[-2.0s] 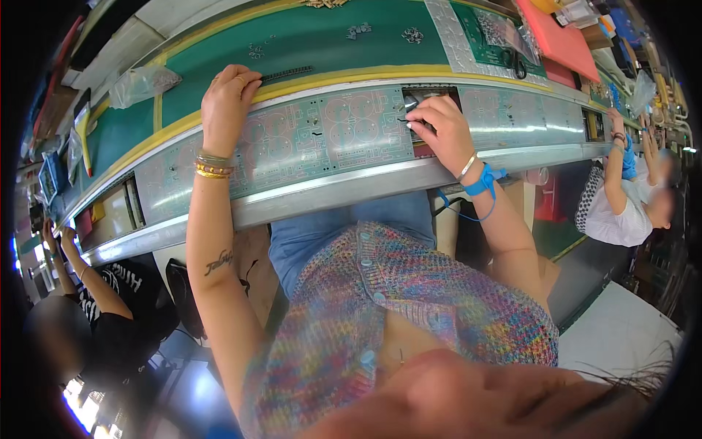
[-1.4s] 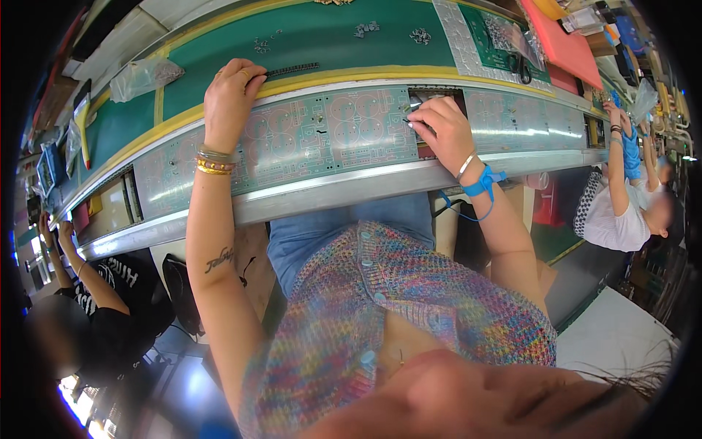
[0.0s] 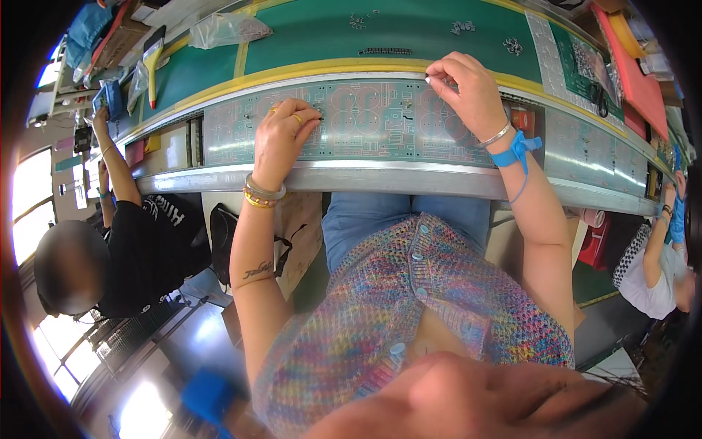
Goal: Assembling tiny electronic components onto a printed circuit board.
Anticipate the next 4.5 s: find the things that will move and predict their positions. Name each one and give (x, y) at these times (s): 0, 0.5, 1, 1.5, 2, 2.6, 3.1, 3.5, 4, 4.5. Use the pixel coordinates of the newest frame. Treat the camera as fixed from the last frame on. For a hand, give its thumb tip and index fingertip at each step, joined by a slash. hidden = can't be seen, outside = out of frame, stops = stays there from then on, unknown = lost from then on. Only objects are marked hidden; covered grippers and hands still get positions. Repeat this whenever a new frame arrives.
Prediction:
small black electronic component: hidden hidden hidden hidden (353, 53) (330, 99) (320, 119) (246, 131) stops
left hand: (318, 123)/(318, 116) (318, 122)/(318, 117) (319, 121)/(318, 117) (347, 61)/(347, 55) (352, 56)/(351, 50) (327, 107)/(330, 95) (317, 127)/(317, 111) (246, 133)/(244, 126) (254, 130)/(251, 123) (248, 136)/(251, 126)

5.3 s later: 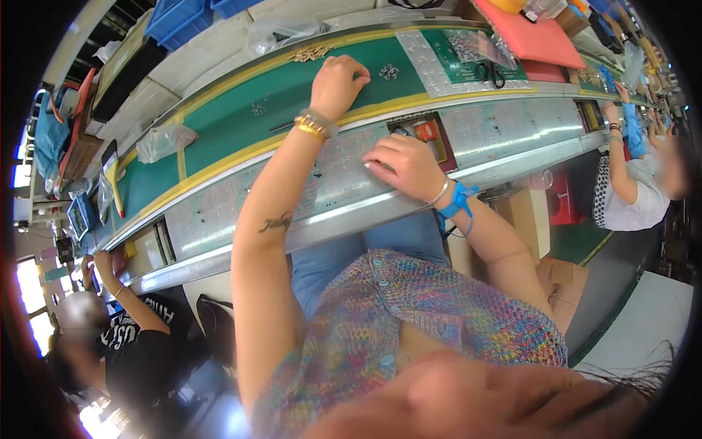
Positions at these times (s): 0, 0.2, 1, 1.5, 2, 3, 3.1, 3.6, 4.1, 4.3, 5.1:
tiny cylindrical capacitor: hidden (379, 74) (354, 114) (320, 156) (248, 210) (257, 207) (258, 207) (259, 207) hidden hidden hidden
tiny cylindrical capacitor: hidden hidden hidden hidden hidden hidden hidden (392, 98) (401, 87) (397, 108) (401, 161)
left hand: (367, 86)/(365, 81) (377, 74)/(375, 69) (349, 121)/(355, 111) (312, 162)/(317, 153) (244, 217)/(244, 209) (259, 214)/(257, 211) (258, 214)/(256, 211) (257, 211)/(256, 207) (263, 185)/(258, 181) (320, 125)/(316, 120) (374, 98)/(373, 91)
right hand: (372, 167)/(371, 162) (401, 145)/(401, 140) (384, 88)/(383, 86) (385, 94)/(385, 90) (390, 107)/(390, 104) (393, 96)/(386, 92) (393, 96)/(387, 93) (396, 101)/(396, 97) (407, 90)/(400, 85) (402, 111)/(398, 106) (408, 167)/(407, 161)

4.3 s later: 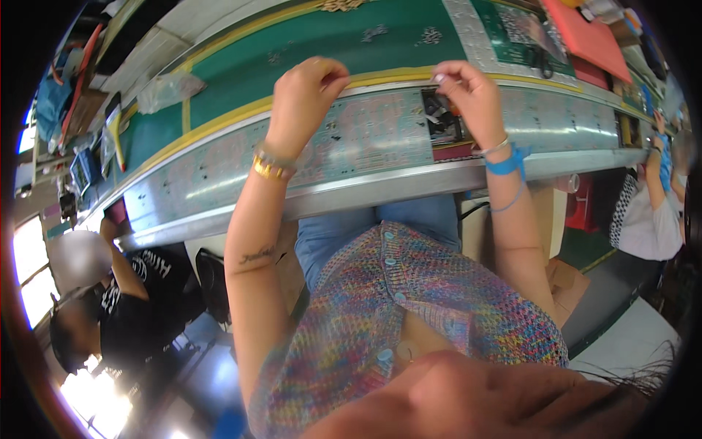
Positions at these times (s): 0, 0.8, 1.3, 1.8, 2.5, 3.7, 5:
tiny cylindrical capacitor: (435, 75) (432, 133) (431, 134) hidden hidden hidden hidden
tiny cylindrical capacitor: hidden (416, 51) (263, 166) (266, 175) (242, 173) (213, 185) hidden
left hand: (345, 80)/(341, 74) (411, 59)/(411, 51) (259, 171)/(261, 161) (261, 179)/(262, 170) (241, 177)/(240, 172) (213, 188)/(210, 185) (192, 197)/(184, 189)
right hand: (442, 79)/(438, 72) (438, 141)/(439, 134) (437, 140)/(437, 133) (439, 127)/(439, 119) (429, 62)/(426, 53) (431, 64)/(430, 59) (332, 123)/(328, 115)

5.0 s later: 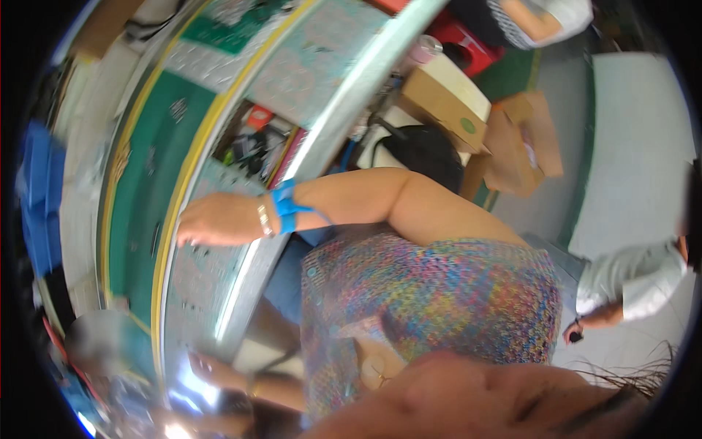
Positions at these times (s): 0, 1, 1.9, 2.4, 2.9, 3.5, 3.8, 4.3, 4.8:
tiny cylindrical capacitor: hidden (217, 259) (212, 310) (226, 244) (226, 241) (229, 237) (231, 234) hidden hidden
left hand: (197, 354)/(189, 354) (218, 265)/(216, 263) (213, 313)/(206, 309) (228, 251)/(223, 246) (229, 248)/(225, 246) (230, 242)/(225, 241) (233, 238)/(228, 237) (205, 255)/(198, 253) (162, 153)/(159, 150)
right hand: (196, 245)/(188, 244) (223, 263)/(205, 250) (216, 230)/(199, 225) (200, 201)/(187, 199) unknown

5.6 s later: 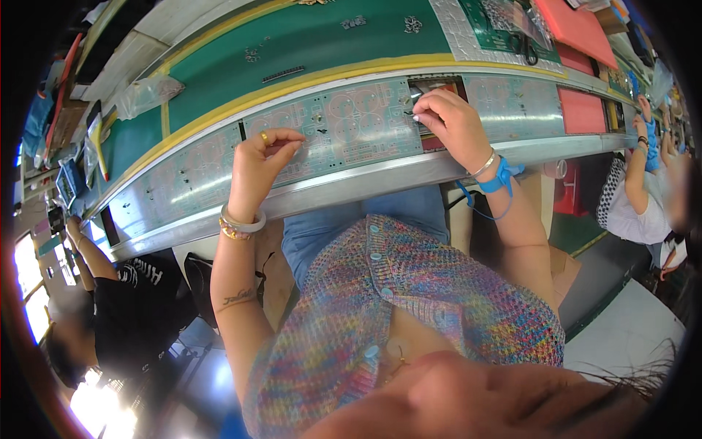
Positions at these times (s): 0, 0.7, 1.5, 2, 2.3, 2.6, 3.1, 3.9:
tiny electronic component: (304, 140) (309, 145) (309, 144) (322, 136) (324, 135) (326, 136) hidden hidden
left hand: (297, 145)/(300, 139) (302, 150)/(304, 142) (303, 147)/(302, 141) (319, 139)/(317, 133) (322, 138)/(319, 133) (322, 139)/(321, 133) (329, 116)/(326, 110) (288, 48)/(285, 39)
right hand: (421, 117)/(422, 111) (422, 120)/(422, 115) (379, 30)/(380, 24) (357, 31)/(363, 31) (355, 28)/(359, 25) (363, 22)/(364, 16) (398, 25)/(398, 17) (359, 66)/(359, 58)

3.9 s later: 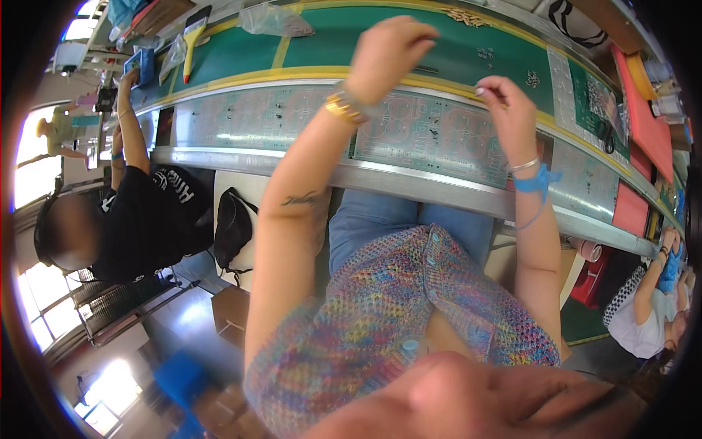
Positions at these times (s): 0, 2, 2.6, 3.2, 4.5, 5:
tiny dark electronic component: hidden hidden hidden (400, 34) (413, 134) (461, 167)
left hand: (429, 46)/(429, 38) (279, 122)/(278, 118) (321, 86)/(318, 80) (391, 39)/(391, 38) (405, 136)/(409, 130) (452, 166)/(459, 165)
right hand: (481, 91)/(483, 84) (376, 119)/(373, 116) (360, 134)/(356, 129) (465, 34)/(460, 26) (439, 42)/(438, 40) (468, 56)/(469, 52)

